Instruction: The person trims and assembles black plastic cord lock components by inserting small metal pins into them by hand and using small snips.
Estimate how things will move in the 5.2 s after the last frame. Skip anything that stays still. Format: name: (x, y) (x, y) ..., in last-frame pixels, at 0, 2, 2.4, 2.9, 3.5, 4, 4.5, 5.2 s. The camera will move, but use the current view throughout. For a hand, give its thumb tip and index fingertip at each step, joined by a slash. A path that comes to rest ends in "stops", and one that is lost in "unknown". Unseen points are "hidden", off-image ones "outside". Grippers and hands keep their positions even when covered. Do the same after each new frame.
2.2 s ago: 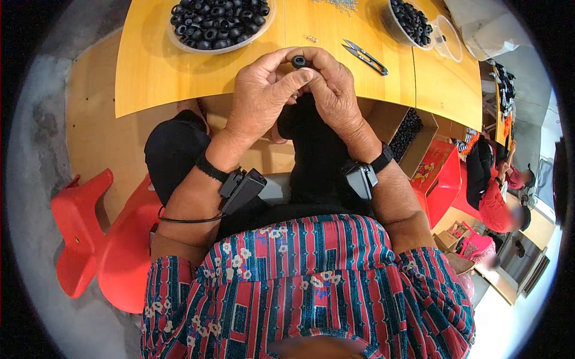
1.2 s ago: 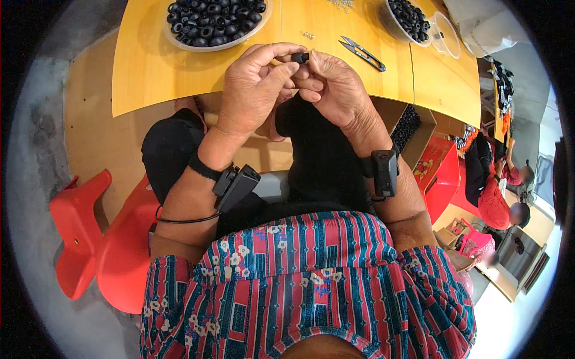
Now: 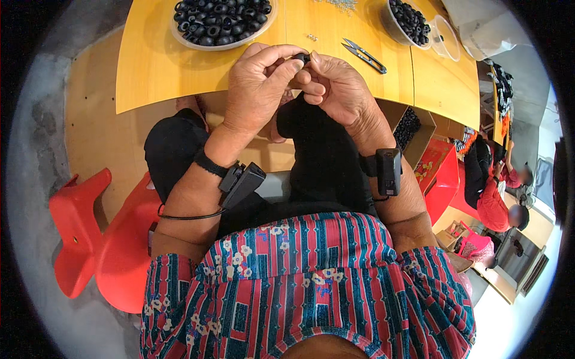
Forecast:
black plastic cord lock: (302, 59) (313, 63) (281, 66) (279, 63) hidden hidden hidden hidden
left hand: (296, 65)/(298, 57) (292, 76)/(296, 60) (274, 73)/(275, 63) (267, 72)/(270, 71) (259, 98)/(267, 91) (262, 91)/(268, 82) stops
right hand: (317, 52)/(302, 66) (330, 59)/(302, 68) (296, 61)/(279, 81) (282, 74)/(267, 64) (381, 6)/(378, 4) (372, 8)/(371, 4) (218, 10)/outside (196, 16)/(195, 5)

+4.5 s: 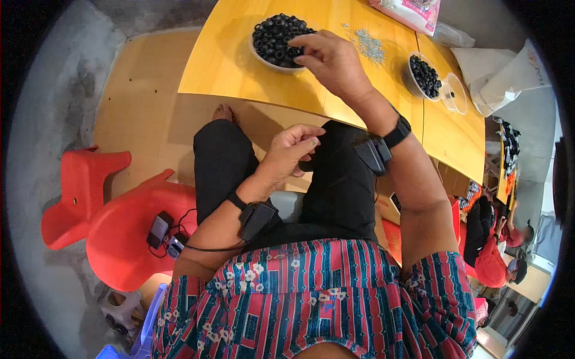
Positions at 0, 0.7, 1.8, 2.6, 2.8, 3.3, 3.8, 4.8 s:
black plastic cord lock: hidden hidden (306, 121) (316, 133) (317, 134) (318, 133) (318, 130) (317, 127)
small metal pin: hidden hidden hidden hidden hidden (343, 87) (336, 100) (319, 130)
left hand: (315, 141)/(321, 134) (317, 140)/(321, 135) (302, 124)/(307, 116) (311, 134)/(314, 134) (314, 134)/(316, 134) (314, 134)/(317, 134) (314, 129)/(318, 130) (314, 133)/(316, 127)
right hand: (303, 58)/(297, 45) (282, 55)/(283, 45) (319, 126)/(316, 122) (353, 96)/(354, 88) (352, 90)/(354, 85) (348, 92)/(351, 84) (344, 94)/(347, 92) (326, 126)/(326, 123)

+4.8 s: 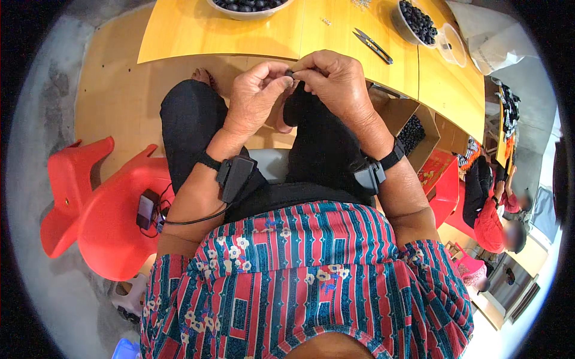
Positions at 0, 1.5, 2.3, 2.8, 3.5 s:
black plastic cord lock: (289, 74) (306, 81) hidden hidden (311, 80)
left hand: (287, 79)/(289, 73) (301, 86)/(304, 82) (309, 89)/(309, 86) (308, 88)/(307, 87) (307, 86)/(309, 83)
right hand: (300, 71)/(299, 68) (286, 0)/outside outside outside outside

